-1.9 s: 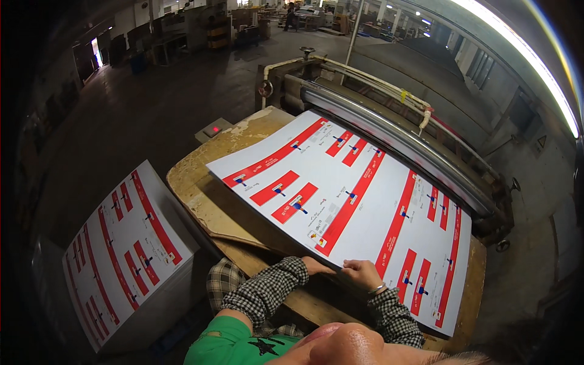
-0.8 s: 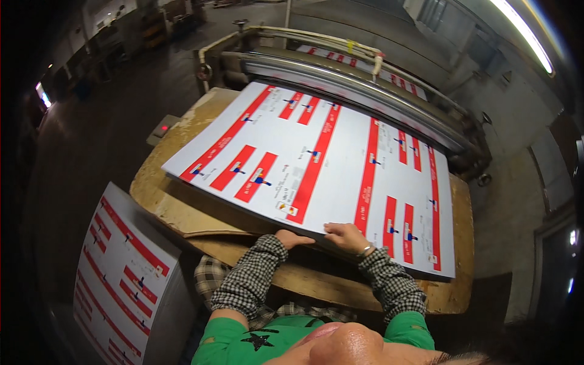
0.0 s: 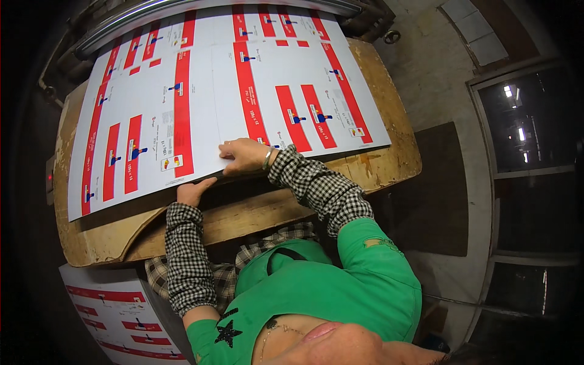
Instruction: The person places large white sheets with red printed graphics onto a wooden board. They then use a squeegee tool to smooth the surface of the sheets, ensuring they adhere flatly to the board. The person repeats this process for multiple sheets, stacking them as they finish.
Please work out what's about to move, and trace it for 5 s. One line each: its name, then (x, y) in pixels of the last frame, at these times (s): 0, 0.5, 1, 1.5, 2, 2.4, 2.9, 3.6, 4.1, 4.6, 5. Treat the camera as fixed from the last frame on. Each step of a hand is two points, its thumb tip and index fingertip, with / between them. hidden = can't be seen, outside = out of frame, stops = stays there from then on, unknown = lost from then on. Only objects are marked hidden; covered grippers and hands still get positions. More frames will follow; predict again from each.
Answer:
white sheet with red print: (214, 96) (201, 83) (199, 50) (189, 15) (189, 15) hidden hidden hidden hidden hidden hidden
white sheet with red print: hidden hidden (210, 125) (196, 85) (195, 82) (191, 82) (202, 49) outside hidden hidden hidden
white sheet with red print: hidden hidden hidden hidden hidden hidden (211, 145) (190, 80) (201, 51) outside hidden
white sheet with red print: hidden hidden hidden hidden hidden hidden hidden hidden (210, 147) (191, 79) (198, 78)
left hand: (213, 179)/(206, 173) (215, 182)/(211, 177) (219, 182)/(209, 163) (217, 179)/(210, 164) (218, 179)/(213, 166) (219, 181)/(213, 173) (221, 178)/(210, 160) (219, 179)/(213, 171) (219, 177)/(210, 162) (219, 177)/(211, 166) (221, 176)/(212, 171)
right hand: (227, 172)/(226, 157) (224, 168)/(230, 164) (225, 176)/(214, 149) (226, 176)/(216, 148) (226, 174)/(218, 151) (221, 160)/(219, 154) (215, 137)/(219, 122) (221, 157)/(215, 152) (214, 148)/(215, 127) (220, 150)/(220, 148) (227, 165)/(221, 157)

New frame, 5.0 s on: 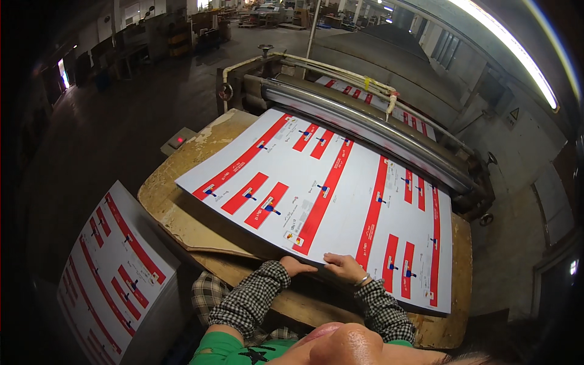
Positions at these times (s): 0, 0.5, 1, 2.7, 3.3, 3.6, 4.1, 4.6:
white sheet with red print: (345, 193) (354, 168) hidden hidden hidden hidden hidden hidden
white sheet with red print: hidden (333, 229) (338, 194) hidden hidden hidden hidden hidden
white sheet with red print: hidden hidden hidden (356, 205) (367, 176) (378, 160) (378, 160) hidden
white sheet with red print: hidden hidden hidden hidden (341, 225) (351, 207) (346, 200) (355, 193)
left hand: (315, 271)/(308, 263) (313, 271)/(312, 256) (308, 273)/(307, 266) (293, 267)/(290, 264) (304, 263)/(300, 254) (305, 263)/(301, 256) (303, 265)/(298, 263) (318, 269)/(313, 254)
right hand: (328, 266)/(326, 258) (318, 269)/(323, 245) (332, 252)/(330, 247) (317, 264)/(319, 264) (305, 269)/(310, 244) (311, 268)/(314, 260) (321, 262)/(321, 258) (329, 256)/(334, 248)

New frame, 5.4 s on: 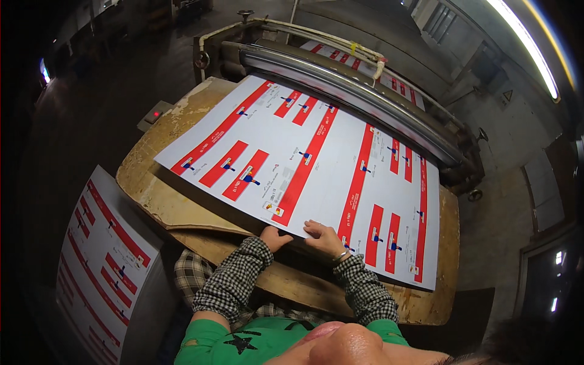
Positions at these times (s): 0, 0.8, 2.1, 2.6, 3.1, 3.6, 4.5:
white sheet with red print: (327, 166) (350, 121) hidden hidden hidden hidden hidden
left hand: (293, 236)/(289, 228) (227, 230)/(227, 236) (168, 327)/(172, 327) (190, 342)/(198, 342) (128, 331)/(139, 344) (95, 285)/(95, 295) (101, 284)/(99, 295)
right hand: (308, 240)/(306, 227) (337, 271)/(353, 247) (348, 259)/(356, 237) (355, 262)/(365, 239) (166, 244)/(171, 234) (172, 223)/(182, 227) (174, 239)/(177, 233)

